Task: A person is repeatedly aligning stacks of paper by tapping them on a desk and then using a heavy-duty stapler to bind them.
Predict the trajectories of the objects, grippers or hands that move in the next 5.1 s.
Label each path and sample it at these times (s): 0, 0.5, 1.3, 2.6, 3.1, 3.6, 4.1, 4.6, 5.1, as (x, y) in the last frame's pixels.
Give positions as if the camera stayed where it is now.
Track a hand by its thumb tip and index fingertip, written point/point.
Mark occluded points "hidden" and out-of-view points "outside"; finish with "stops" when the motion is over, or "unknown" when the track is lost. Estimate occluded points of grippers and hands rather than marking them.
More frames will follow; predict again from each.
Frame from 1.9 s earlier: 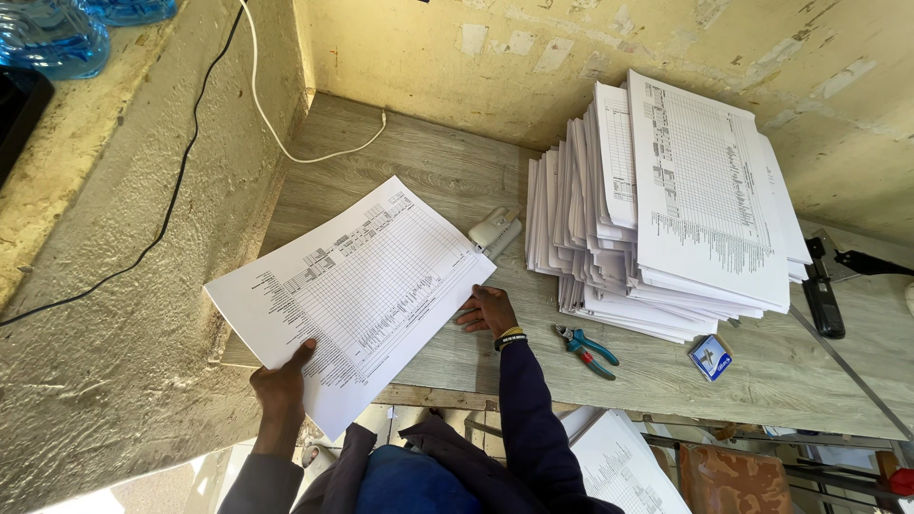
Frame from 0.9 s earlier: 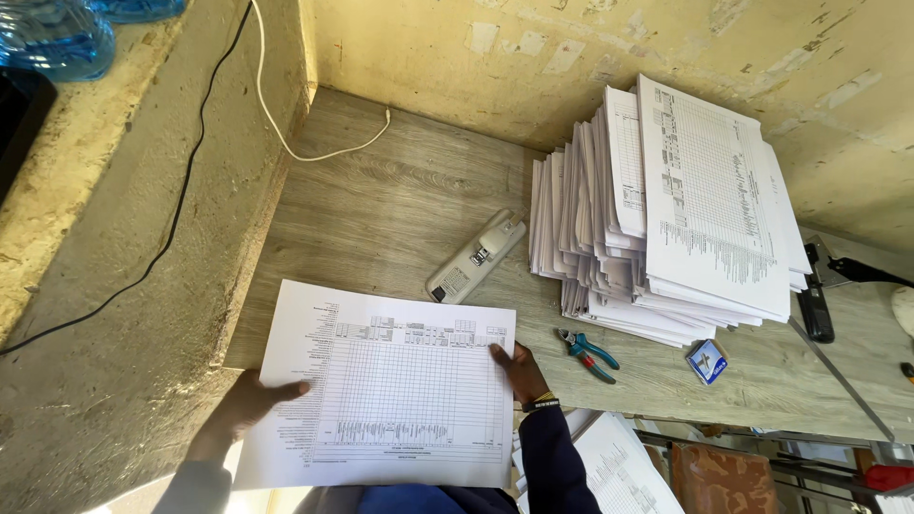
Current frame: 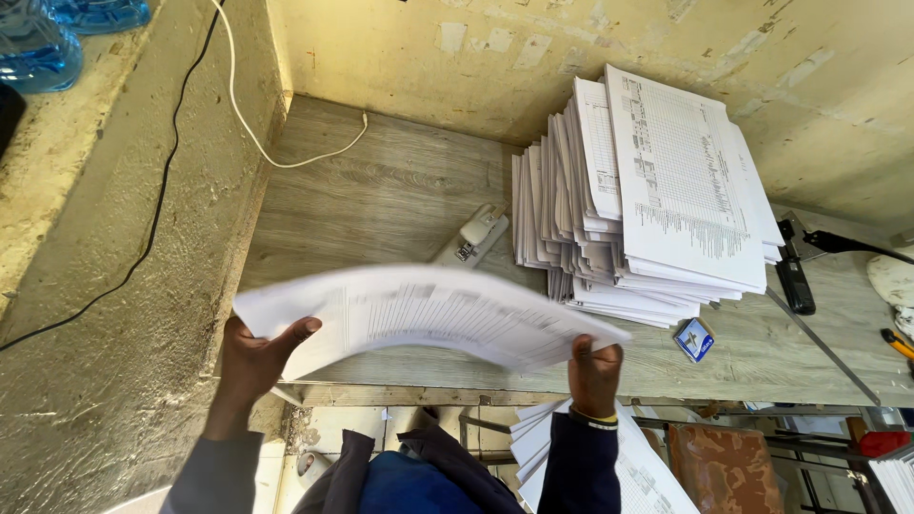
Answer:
stack of printed forms: (426, 314) (425, 303) (433, 302) (430, 325) (418, 316) (347, 350) (355, 333) (356, 316) (355, 312)
left hand: (310, 329)/(299, 320) (329, 302)/(311, 301) (315, 317)/(296, 299) (333, 348)/(318, 318) (336, 343)/(310, 347) (303, 405)/(278, 443) (323, 385)/(307, 422) (324, 365)/(308, 390) (317, 359)/(297, 382)
right hand: (584, 330)/(574, 315) (567, 326)/(561, 316) (563, 330)/(576, 306) (523, 347)/(553, 317) (506, 345)/(519, 326) (441, 301)/(440, 294) (483, 301)/(475, 307) (480, 283)/(475, 294) (478, 284)/(473, 294)

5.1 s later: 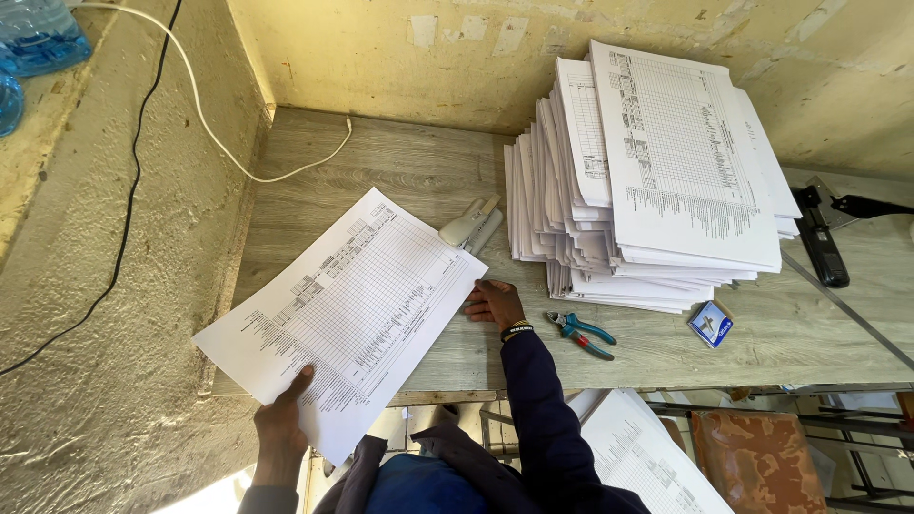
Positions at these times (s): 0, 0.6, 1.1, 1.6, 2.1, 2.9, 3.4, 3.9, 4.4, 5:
stack of printed forms: (348, 317) (343, 312) (342, 312) (343, 311) (340, 312) (349, 325) (365, 346) (374, 342) (372, 341) (373, 322)
left hand: (311, 367)/(296, 390) (309, 363)/(287, 387) (311, 363)/(301, 378) (313, 361)/(294, 389) (313, 361)/(301, 373) (311, 372)/(300, 395) (329, 392)/(320, 402) (343, 388)/(333, 398) (340, 386)/(326, 392) (340, 385)/(308, 386)
right hand: (474, 279)/(470, 290) (469, 275)/(467, 285) (493, 221)/(484, 226) (418, 256)/(405, 265) (412, 264)/(420, 275) (434, 217)/(437, 229) (438, 216)/(437, 228) (437, 218)/(438, 227) (425, 238)/(426, 249) (410, 270)/(408, 276)

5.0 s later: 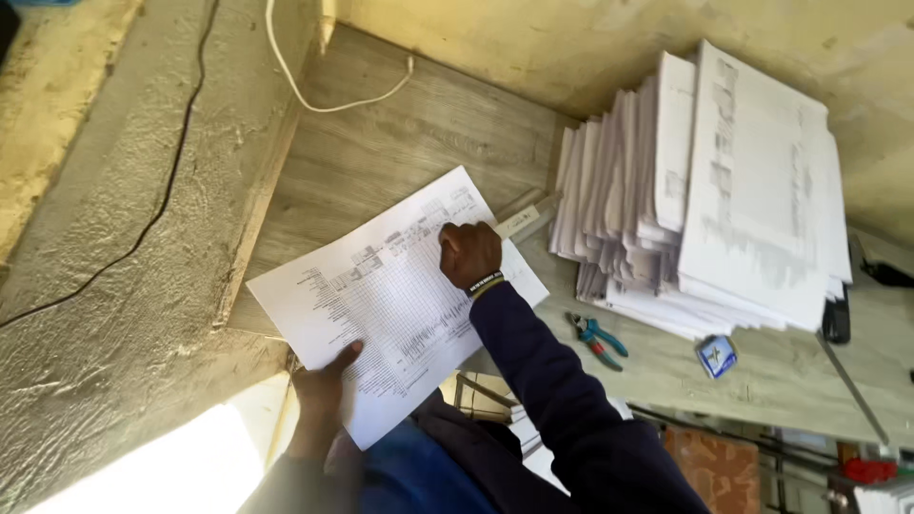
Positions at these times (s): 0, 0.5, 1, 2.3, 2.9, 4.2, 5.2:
stack of printed forms: (400, 297) (407, 349) (401, 345) (396, 403) (395, 408) (378, 380) (378, 382)
white heavy-duty stapler: (514, 224) (528, 231) (518, 250) (495, 236) (493, 234) hidden (506, 230)
left hand: (359, 356)/(322, 347) (359, 355)/(335, 365) (352, 354)/(325, 347) (351, 390)/(340, 390) (353, 390)/(340, 385) (350, 387)/(340, 381) (340, 380)/(327, 376)
right hand: (448, 251)/(444, 256) (457, 241)/(453, 250) (445, 243)/(446, 247) (480, 198)/(478, 213) (480, 201)/(480, 214) (440, 238)/(418, 241) (552, 254)/(547, 271)

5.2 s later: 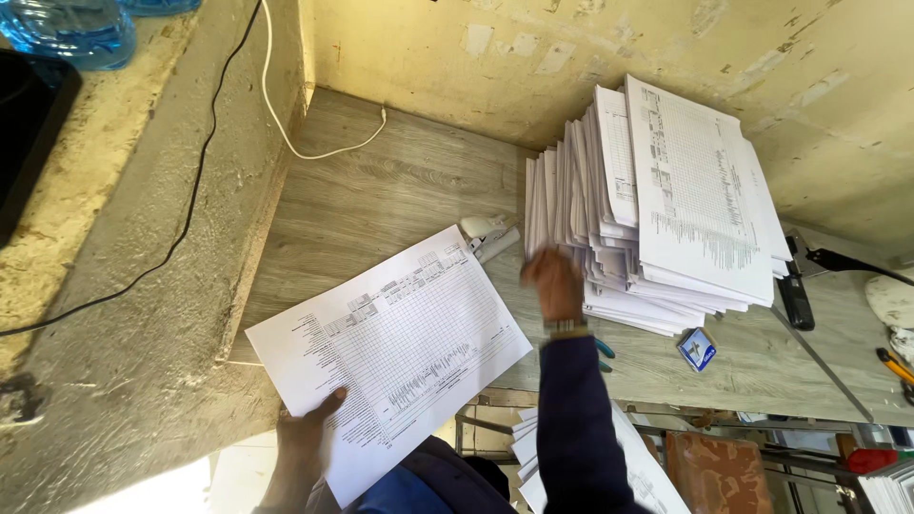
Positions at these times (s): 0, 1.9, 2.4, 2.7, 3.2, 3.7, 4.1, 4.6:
stack of printed forms: (388, 354) hidden outside (630, 508) (645, 447) stops
white heavy-duty stapler: (487, 238) (487, 250) (485, 244) (485, 225) (481, 180) stops
left hand: (345, 391)/(331, 392) (468, 327)/(447, 276) (461, 280)/(434, 255) (470, 266)/(435, 244) (467, 217)/(428, 195) (434, 294)/(422, 273) (428, 295)/(421, 274) (428, 296)/(426, 281)

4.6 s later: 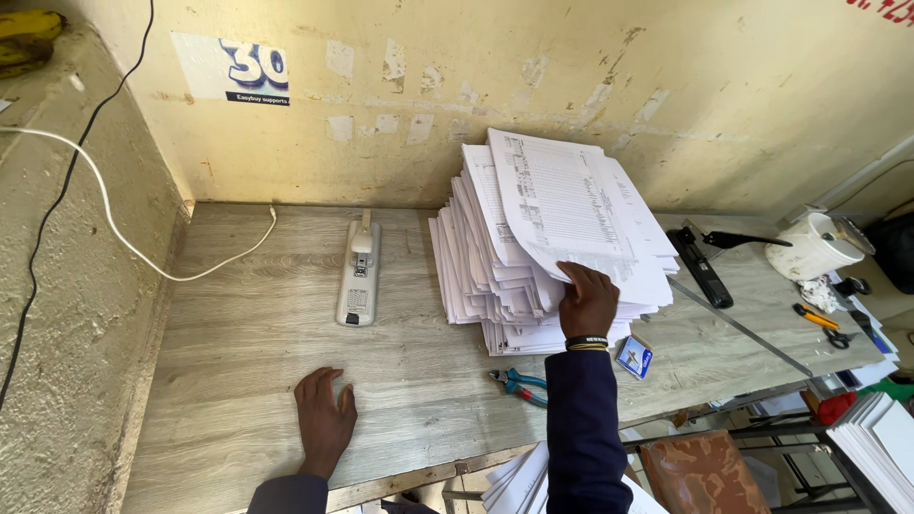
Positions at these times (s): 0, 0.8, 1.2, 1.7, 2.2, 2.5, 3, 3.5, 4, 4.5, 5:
stack of printed forms: (568, 204) (348, 449) (369, 430) (369, 447) (367, 434) (363, 352) (397, 394) (360, 396) (363, 359) (368, 372) (377, 370)
left hand: (347, 386)/(341, 371) (180, 425)/(254, 407) (252, 459)/(269, 436) (253, 474)/(270, 464) (277, 401)/(281, 408) (221, 407)/(222, 416) (259, 421)/(251, 407) (239, 433)/(221, 425) (244, 394)/(234, 389) (253, 414)/(251, 409) (259, 421)/(250, 423)
right hand: (574, 290)/(559, 264) outside/(427, 513) (503, 485)/(503, 449) (491, 458)/(484, 453) (455, 390)/(449, 391) (501, 383)/(495, 371) (500, 391)/(499, 381) (480, 398)/(481, 377) (491, 370)/(492, 357) (473, 384)/(483, 362) (465, 390)/(471, 367)

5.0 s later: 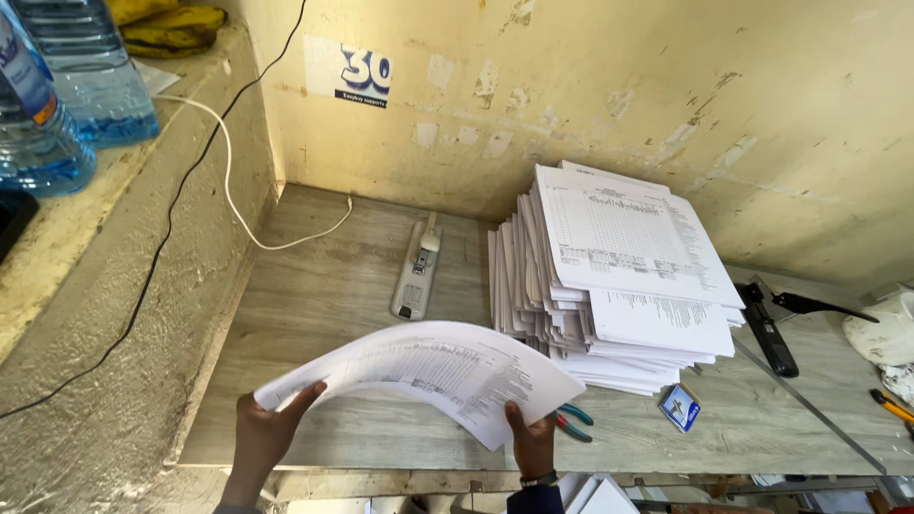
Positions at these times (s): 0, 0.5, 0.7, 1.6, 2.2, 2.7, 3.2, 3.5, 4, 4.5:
stack of printed forms: (428, 366) (424, 374) (450, 382) (449, 303) (431, 336) (433, 339) (462, 326) (457, 342) (454, 338) (449, 338)
left hand: (324, 388)/(315, 390) (357, 353)/(368, 348) (443, 359)/(452, 366) (373, 323)/(367, 331) (372, 355)/(360, 358) (372, 361)/(362, 360) (384, 349)/(379, 346) (388, 366)/(380, 369) (389, 365)/(374, 355) (383, 360)/(372, 355)
right hand: (509, 402)/(517, 381) (509, 406)/(512, 386) (509, 405)/(514, 387) (521, 368)/(514, 392) (489, 384)/(478, 387) (488, 386)/(479, 381) (510, 378)/(504, 361) (495, 389)/(484, 397) (488, 385)/(490, 375) (496, 383)/(496, 373)

